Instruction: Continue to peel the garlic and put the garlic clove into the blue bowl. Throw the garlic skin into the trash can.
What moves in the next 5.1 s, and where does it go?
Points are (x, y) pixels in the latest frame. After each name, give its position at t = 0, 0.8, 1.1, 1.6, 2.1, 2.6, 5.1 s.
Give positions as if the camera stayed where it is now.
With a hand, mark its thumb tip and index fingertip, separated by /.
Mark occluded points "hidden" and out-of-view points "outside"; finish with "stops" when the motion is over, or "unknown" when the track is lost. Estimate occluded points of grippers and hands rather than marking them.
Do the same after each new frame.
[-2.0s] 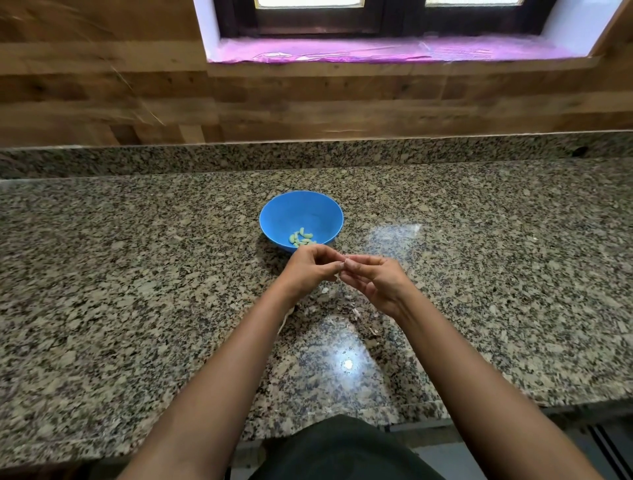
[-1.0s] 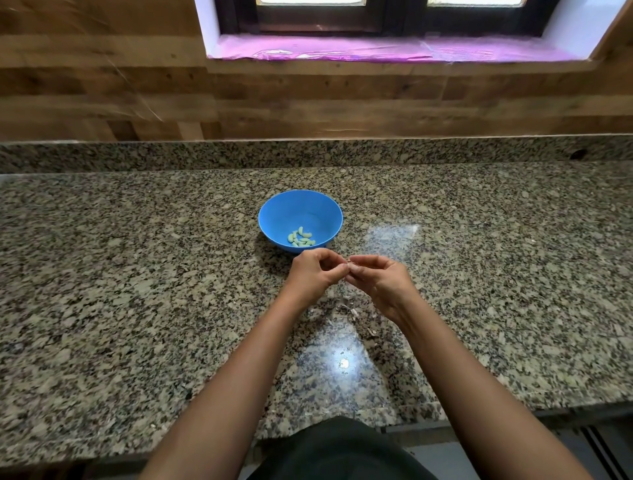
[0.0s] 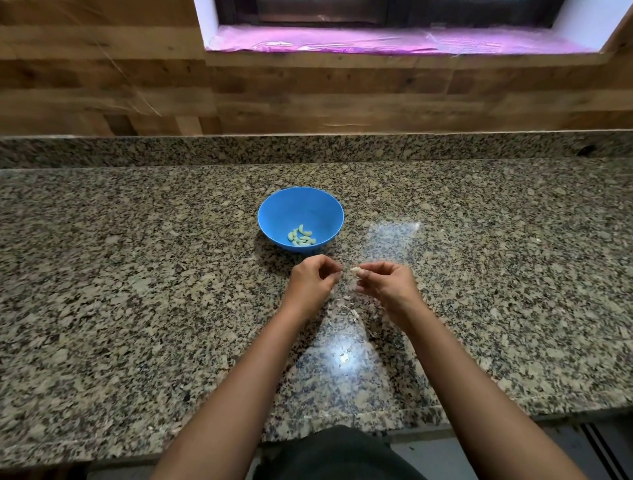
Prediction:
papery garlic skins: (357, 317) (359, 314) (362, 314) (367, 313) (394, 310) (314, 352) hidden
left hand: (340, 272)/(339, 268) (332, 308)/(332, 288) (325, 314)/(321, 295) (385, 358)/(341, 296) (359, 346)/(367, 329) (295, 347)/(294, 337) outside
right hand: (357, 274)/(358, 271) (344, 335)/(366, 292) (319, 317)/(319, 292) (375, 308)/(366, 303) (396, 311)/(391, 304) (323, 356)/(316, 350) outside

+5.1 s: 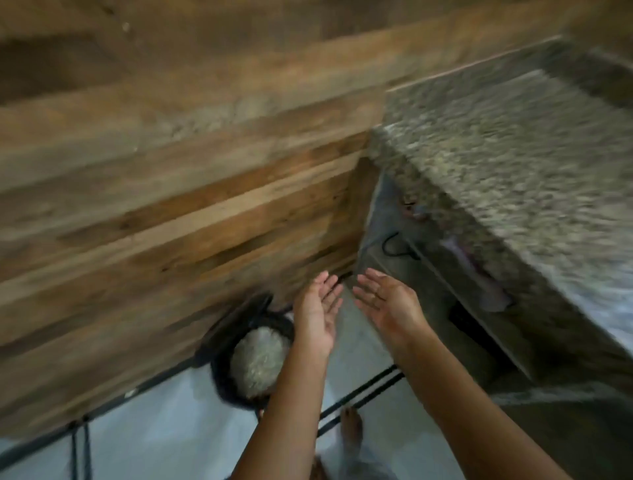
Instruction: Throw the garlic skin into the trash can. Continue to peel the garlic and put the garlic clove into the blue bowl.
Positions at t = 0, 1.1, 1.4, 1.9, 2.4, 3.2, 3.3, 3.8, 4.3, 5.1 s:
left hand: (326, 283)/(329, 276) outside outside outside outside outside outside outside outside outside
right hand: (373, 279)/(364, 273) outside outside outside outside outside outside outside outside outside

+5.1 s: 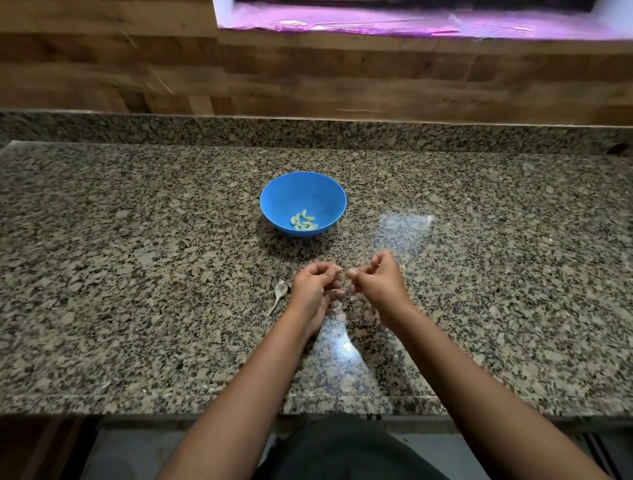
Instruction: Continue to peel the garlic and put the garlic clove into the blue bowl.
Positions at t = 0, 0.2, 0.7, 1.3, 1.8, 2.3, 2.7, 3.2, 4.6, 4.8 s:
small garlic clove: (340, 269) (339, 272) (344, 269) (349, 268) (353, 268) (340, 270) (347, 273) (352, 265) (365, 262) (370, 268)
garlic skin scraps: hidden hidden hidden hidden hidden (357, 285) (349, 288) (342, 303) stops
left hand: (335, 270)/(338, 270) (335, 270)/(338, 271) (339, 267)/(342, 271) (338, 262)/(338, 268) (353, 270)/(351, 264) (338, 273)/(340, 270) (344, 276)/(344, 272) (347, 268)/(347, 270) (329, 273)/(334, 261) (328, 284)/(334, 272)
right hand: (352, 273)/(366, 262) (352, 276)/(350, 270) (346, 272)/(342, 276) (344, 274)/(347, 281) (355, 269)/(350, 274) (355, 275)/(357, 292) (348, 276)/(347, 276) (354, 267)/(348, 269) (368, 259)/(362, 259) (377, 275)/(368, 265)

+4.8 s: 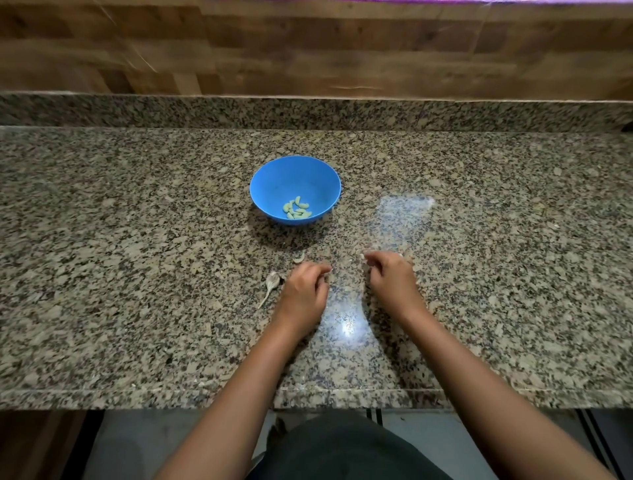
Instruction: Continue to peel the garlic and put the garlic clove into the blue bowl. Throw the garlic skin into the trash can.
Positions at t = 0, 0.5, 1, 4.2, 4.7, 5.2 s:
garlic skin scraps: (337, 295) (337, 295) (323, 326) hidden hidden hidden
left hand: (321, 275)/(328, 262) (309, 287)/(312, 269) (304, 304)/(301, 286) unknown
right hand: (373, 265)/(364, 254) (319, 306)/(340, 262) (330, 326)/(317, 314) outside outside (336, 262)/(331, 254)

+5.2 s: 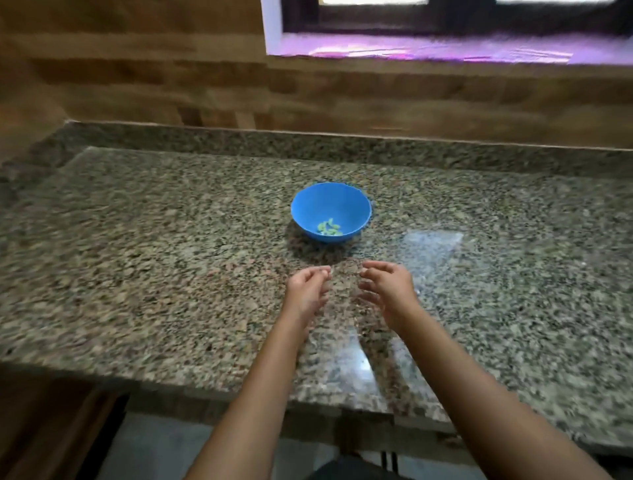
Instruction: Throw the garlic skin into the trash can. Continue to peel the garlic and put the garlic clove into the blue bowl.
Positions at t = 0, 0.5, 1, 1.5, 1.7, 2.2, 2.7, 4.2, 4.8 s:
small garlic clove: hidden (389, 275) (384, 276) (352, 209) hidden hidden hidden hidden hidden
curved garlic clove: hidden hidden hidden (334, 267) (334, 267) (343, 279) (353, 292) (361, 284) (354, 289)
garlic stalk with core: (302, 291) (302, 291) (302, 291) (323, 299) (323, 298) (310, 291) (296, 283) stops
left hand: (321, 275)/(329, 272) (355, 280)/(355, 272) (349, 266)/(353, 262) (328, 263)/(332, 257) (328, 284)/(330, 278) (334, 269)/(332, 268) (347, 292)/(346, 288) (361, 278)/(358, 291) (354, 283)/(355, 298)
right hand: (363, 275)/(359, 268) (403, 270)/(396, 264) (384, 274)/(387, 279) (354, 208)/(351, 205) (355, 233)/(353, 230) (355, 273)/(353, 265) (356, 293)/(356, 297) (372, 291)/(366, 282) (354, 289)/(355, 298)

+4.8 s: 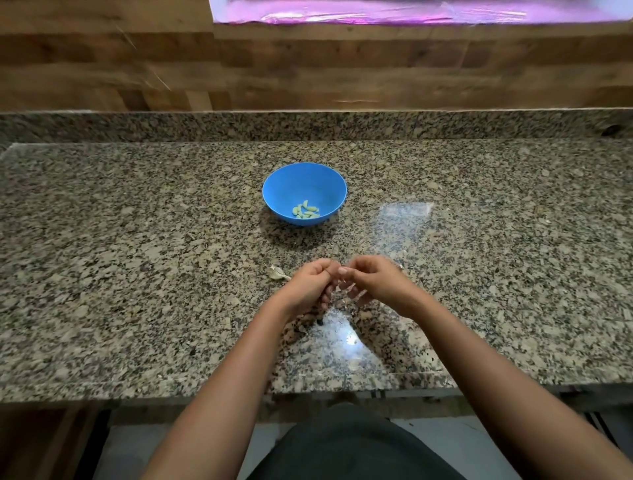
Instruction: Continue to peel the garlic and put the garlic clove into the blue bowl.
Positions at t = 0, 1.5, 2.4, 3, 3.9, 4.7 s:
curved garlic clove: (339, 271) (346, 264) (341, 266) (342, 265) (356, 262) (380, 271)
left hand: (338, 265)/(340, 280) (345, 265)/(346, 265) (339, 269)/(342, 269) (337, 261)/(344, 269) (346, 262)/(342, 269) (359, 290)/(353, 288)
right hand: (339, 272)/(341, 281) (349, 268)/(344, 274) (356, 267)/(360, 281) (346, 268)/(345, 267) (356, 267)/(355, 263) (380, 270)/(377, 261)

